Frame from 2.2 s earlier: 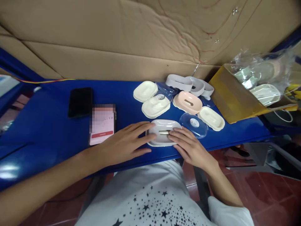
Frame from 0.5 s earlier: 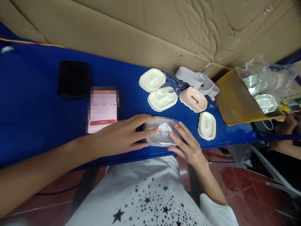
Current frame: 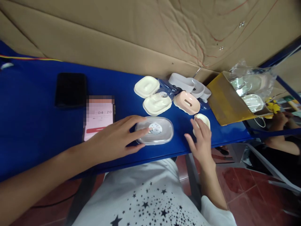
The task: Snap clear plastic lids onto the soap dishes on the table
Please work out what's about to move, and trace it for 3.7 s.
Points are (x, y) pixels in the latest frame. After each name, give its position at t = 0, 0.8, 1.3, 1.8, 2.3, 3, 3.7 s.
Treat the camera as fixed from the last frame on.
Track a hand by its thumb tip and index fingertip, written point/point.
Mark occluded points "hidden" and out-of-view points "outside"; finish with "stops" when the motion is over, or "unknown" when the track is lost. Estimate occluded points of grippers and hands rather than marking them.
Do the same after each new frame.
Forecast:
grey soap dish: (155, 131) (144, 118) stops
clear plastic lid: (155, 129) (144, 116) stops
cream soap dish base: (202, 124) (181, 130) (176, 137) hidden hidden hidden hidden
pink slotted soap dish: (187, 103) (186, 103) (189, 121) (177, 136) (177, 135) (175, 136) (169, 135)
clear plastic lid: (161, 99) (161, 99) (161, 99) (161, 99) (161, 99) (164, 100) (172, 132)
left hand: (143, 140)/(148, 130) (156, 146)/(167, 140) (167, 154)/(176, 151) (165, 144)/(171, 142) (164, 143)/(171, 142) (161, 146)/(170, 147) (153, 143)/(161, 145)
right hand: (184, 135)/(190, 118) (190, 112)/(188, 107) (196, 134)/(191, 128) (186, 151)/(181, 143) (193, 130)/(188, 122) (169, 111)/(164, 99) (178, 148)/(174, 133)

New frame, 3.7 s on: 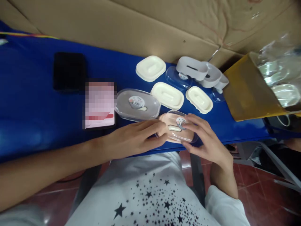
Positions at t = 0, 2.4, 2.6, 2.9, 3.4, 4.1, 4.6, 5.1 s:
grey soap dish: (137, 105) (132, 79) (123, 71) (111, 55) stops
clear plastic lid: (137, 104) (132, 76) (122, 67) (110, 51) stops
pink slotted soap dish: (175, 128) hidden (179, 122) (167, 118) (142, 100) (134, 85) stops
clear plastic lid: (178, 125) hidden (180, 120) (168, 115) (141, 97) (133, 82) stops
cream soap dish base: (167, 95) (167, 95) (167, 95) (167, 95) (172, 92) (172, 103) (158, 111) hidden
grey slotted soap dish: (191, 68) (191, 68) (191, 68) (191, 68) (191, 68) (192, 68) (172, 96) (157, 112)
left hand: (156, 136)/(165, 139) (108, 89)/(138, 84) (96, 74)/(129, 76) (118, 81)/(135, 74) (134, 104)/(143, 93) (152, 124)/(167, 112) (153, 120)/(154, 113) (148, 121)/(152, 107)

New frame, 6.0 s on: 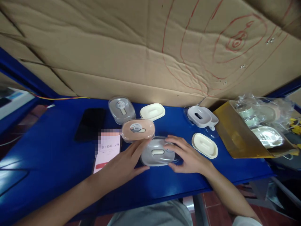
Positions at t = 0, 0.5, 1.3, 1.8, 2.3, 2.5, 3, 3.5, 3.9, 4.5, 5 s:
cream soap dish base: (152, 112) (152, 112) (152, 112) (156, 111) (165, 156) (162, 159) hidden hidden hidden hidden hidden
grey slotted soap dish: (158, 153) (157, 155) (180, 122) stops
grey slotted soap dish: (199, 116) (199, 116) (200, 115) (202, 114) (179, 140) (172, 151) (163, 154) (162, 154) (163, 157) (162, 156) (164, 158)
clear plastic lid: (162, 149) (158, 154) (181, 120) stops
clear plastic lid: (192, 115) (192, 115) (192, 115) (192, 115) (192, 115) (192, 115) (192, 115) (191, 114) (192, 141) (163, 154) (165, 156)
left hand: (149, 164)/(150, 139) (148, 166)/(154, 144) (151, 136)/(154, 133) (163, 118)/(161, 111) (157, 165)/(166, 162) (151, 174)/(162, 172) (150, 164)/(157, 157) (149, 161)/(156, 156) (152, 163)/(158, 150) (153, 166)/(155, 147) (154, 167)/(157, 151)
right hand: (169, 162)/(163, 147) (164, 167)/(155, 155) (198, 124)/(196, 117) (205, 122)/(203, 116) (192, 153)/(189, 144) (185, 169)/(180, 161) (171, 172)/(165, 165) (197, 124)/(194, 123) (210, 142)/(203, 138) (167, 171)/(165, 153) (167, 177)/(165, 160)

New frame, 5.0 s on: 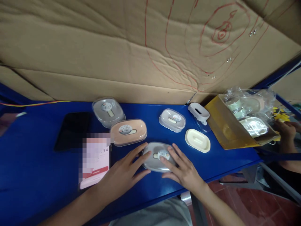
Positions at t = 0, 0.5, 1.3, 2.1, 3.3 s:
cream soap dish base: (198, 141) (198, 141) (173, 164) hidden hidden
grey slotted soap dish: (159, 158) (161, 134) stops
grey slotted soap dish: (198, 112) (198, 112) (198, 112) (161, 161) (159, 164)
clear plastic lid: (160, 156) (163, 132) stops
clear plastic lid: (203, 124) (203, 124) (203, 124) (203, 124) (162, 162)
left hand: (149, 169)/(151, 152) (145, 166)/(152, 154) (149, 181)/(165, 174) (149, 177)/(156, 166) (147, 177)/(156, 158)
right hand: (164, 176)/(160, 160) (168, 148)/(169, 129) (193, 131)/(194, 121) (174, 175)/(167, 170) (172, 181)/(167, 166)

